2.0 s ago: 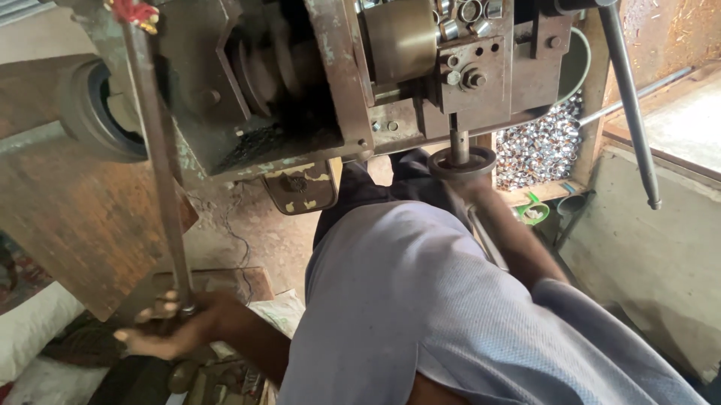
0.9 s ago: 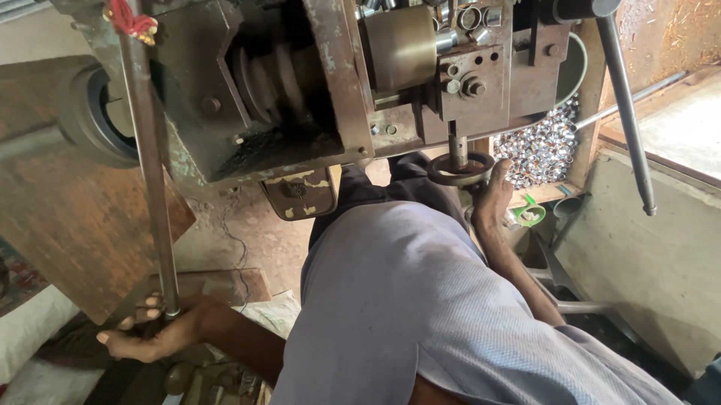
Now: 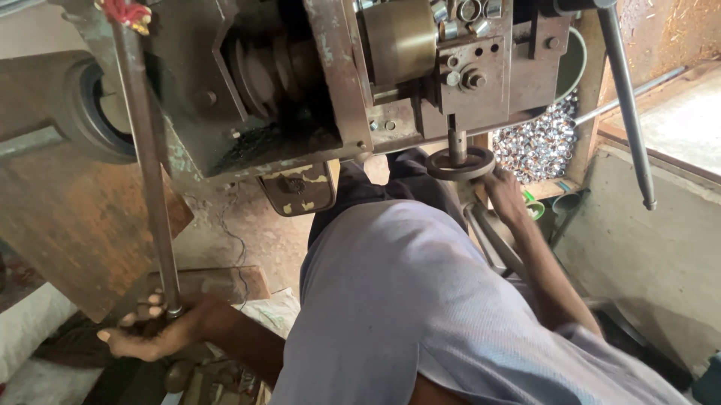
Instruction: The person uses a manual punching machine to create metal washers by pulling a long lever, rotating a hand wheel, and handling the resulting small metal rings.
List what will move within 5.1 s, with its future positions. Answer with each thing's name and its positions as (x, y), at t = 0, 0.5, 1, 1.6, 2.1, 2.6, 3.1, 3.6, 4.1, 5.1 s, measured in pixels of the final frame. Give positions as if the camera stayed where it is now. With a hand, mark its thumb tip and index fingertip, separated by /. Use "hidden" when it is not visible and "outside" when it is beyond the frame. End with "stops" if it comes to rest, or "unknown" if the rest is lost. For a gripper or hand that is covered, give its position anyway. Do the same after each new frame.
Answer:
left hand: (154, 296)/(102, 335) (151, 294)/(101, 334) (144, 296)/(89, 335) (141, 296)/(89, 335) (149, 294)/(95, 333) (163, 296)/(122, 332) (142, 294)/(89, 334) (139, 297)/(91, 335) (149, 293)/(94, 334) (156, 302)/(115, 337)
right hand: (481, 176)/(471, 173) (436, 175)/(433, 171) (434, 178)/(434, 175) (512, 156)/(472, 168) (459, 161)/(457, 159) (454, 172)/(443, 164) (446, 173)/(446, 162) (505, 163)/(469, 170) (492, 161)/(466, 175) (431, 177)/(434, 175)

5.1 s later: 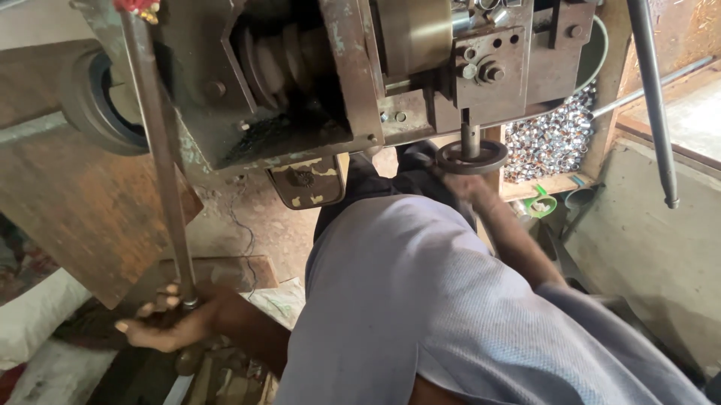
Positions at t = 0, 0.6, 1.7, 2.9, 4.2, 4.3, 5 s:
long metal lever with red ribbon: (161, 152) (157, 153) (154, 147) (147, 148) stops
left hand: (162, 293)/(121, 327) (148, 288)/(101, 325) (159, 287)/(110, 325) (139, 288)/(96, 327) (143, 297)/(97, 332) (149, 296)/(102, 334) (146, 291)/(95, 327)
right hand: (439, 170)/(442, 168) (476, 168)/(462, 178) (452, 157)/(452, 159) (435, 169)/(438, 176) (477, 177)/(473, 178) (454, 187)/(447, 186) (475, 170)/(472, 158)

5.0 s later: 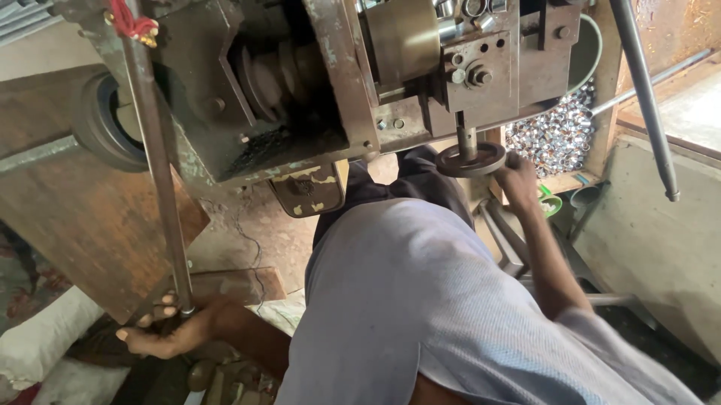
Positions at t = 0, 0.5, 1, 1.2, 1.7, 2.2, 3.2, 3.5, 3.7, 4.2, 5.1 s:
left hand: (162, 298)/(116, 334) (162, 296)/(117, 334) (164, 299)/(120, 337) (173, 296)/(126, 334) (155, 308)/(118, 337) (164, 297)/(120, 335) (158, 302)/(116, 338) (168, 303)/(123, 341) (172, 297)/(125, 336) (179, 296)/(135, 339) (161, 298)/(117, 336)
right hand: (480, 169)/(476, 158) (514, 158)/(488, 177) (529, 149)/(494, 173) (471, 168)/(463, 176) (454, 187)/(446, 176) (448, 180)/(443, 176) (527, 156)/(497, 180) (523, 148)/(493, 174) (452, 170)/(446, 180) (443, 173)/(446, 172) (471, 170)/(460, 178)

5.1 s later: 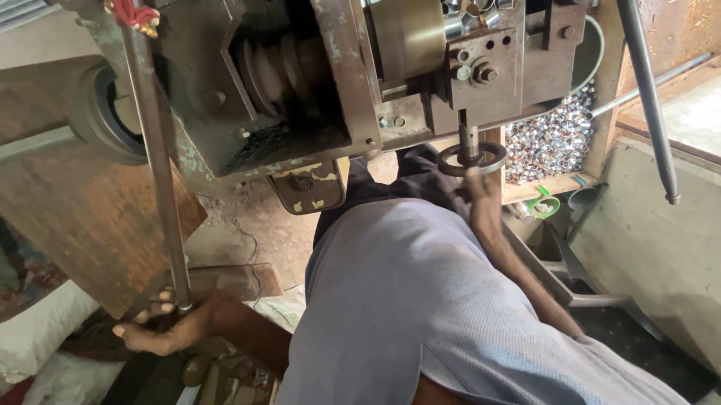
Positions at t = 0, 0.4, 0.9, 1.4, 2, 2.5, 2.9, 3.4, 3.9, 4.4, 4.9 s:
left hand: (160, 293)/(115, 331) (157, 296)/(114, 332) (167, 294)/(120, 330) (183, 296)/(141, 337) (161, 295)/(112, 332) (158, 290)/(114, 331) (161, 298)/(118, 332) (168, 294)/(119, 331) (172, 293)/(123, 338) (156, 298)/(114, 337) (112, 341)/(141, 319)
right hand: (473, 169)/(462, 177) (530, 153)/(494, 172) (443, 165)/(445, 167) (456, 171)/(449, 164) (461, 162)/(461, 155) (525, 155)/(489, 162) (526, 152)/(493, 171) (491, 175)/(480, 175) (451, 170)/(448, 163) (448, 178)/(442, 178) (526, 152)/(489, 171)

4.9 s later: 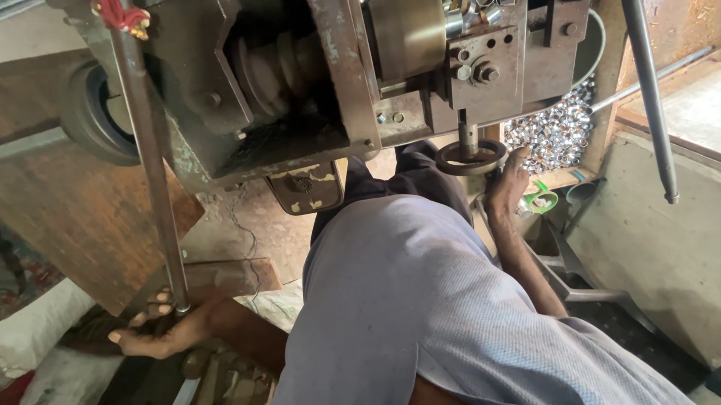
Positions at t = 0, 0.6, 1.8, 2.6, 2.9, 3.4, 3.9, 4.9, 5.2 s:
left hand: (111, 341)/(140, 318) (137, 327)/(127, 320) (158, 294)/(112, 333) (163, 295)/(117, 333) (162, 294)/(120, 331) (181, 292)/(135, 342) (161, 293)/(111, 332) (137, 312)/(121, 325) (161, 300)/(123, 329)
right hand: (529, 150)/(491, 169) (462, 159)/(459, 159) (459, 169)/(453, 178) (526, 151)/(492, 167) (447, 159)/(447, 157) (459, 170)/(449, 160) (484, 169)/(479, 158) (534, 152)/(492, 164) (448, 164)/(445, 167)

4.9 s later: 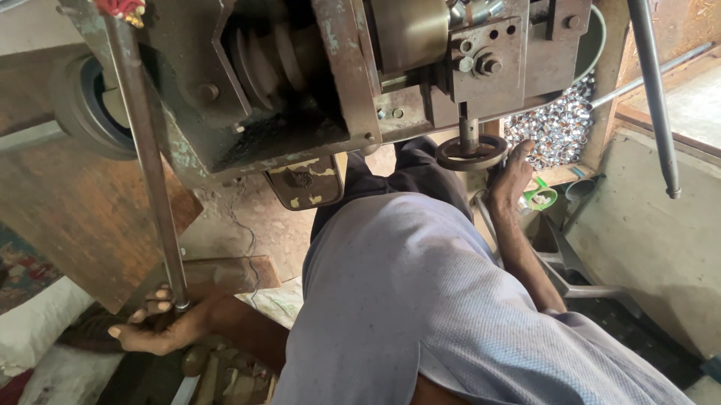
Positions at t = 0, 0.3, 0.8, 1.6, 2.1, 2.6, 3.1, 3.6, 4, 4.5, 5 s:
left hand: (133, 310)/(116, 324) (157, 298)/(119, 327) (167, 294)/(120, 338) (155, 293)/(107, 331) (153, 294)/(110, 331) (156, 294)/(114, 330) (170, 293)/(127, 337) (155, 292)/(108, 330) (156, 292)/(109, 332) (152, 293)/(114, 326) (159, 294)/(114, 332)
right hand: (533, 144)/(491, 157) (446, 158)/(443, 161) (442, 168)/(444, 168) (445, 162)/(443, 165) (529, 142)/(492, 159) (445, 160)/(448, 163) (449, 161)/(446, 160) (472, 172)/(464, 164) (475, 162)/(464, 166) (532, 149)/(499, 170) (453, 161)/(452, 166)

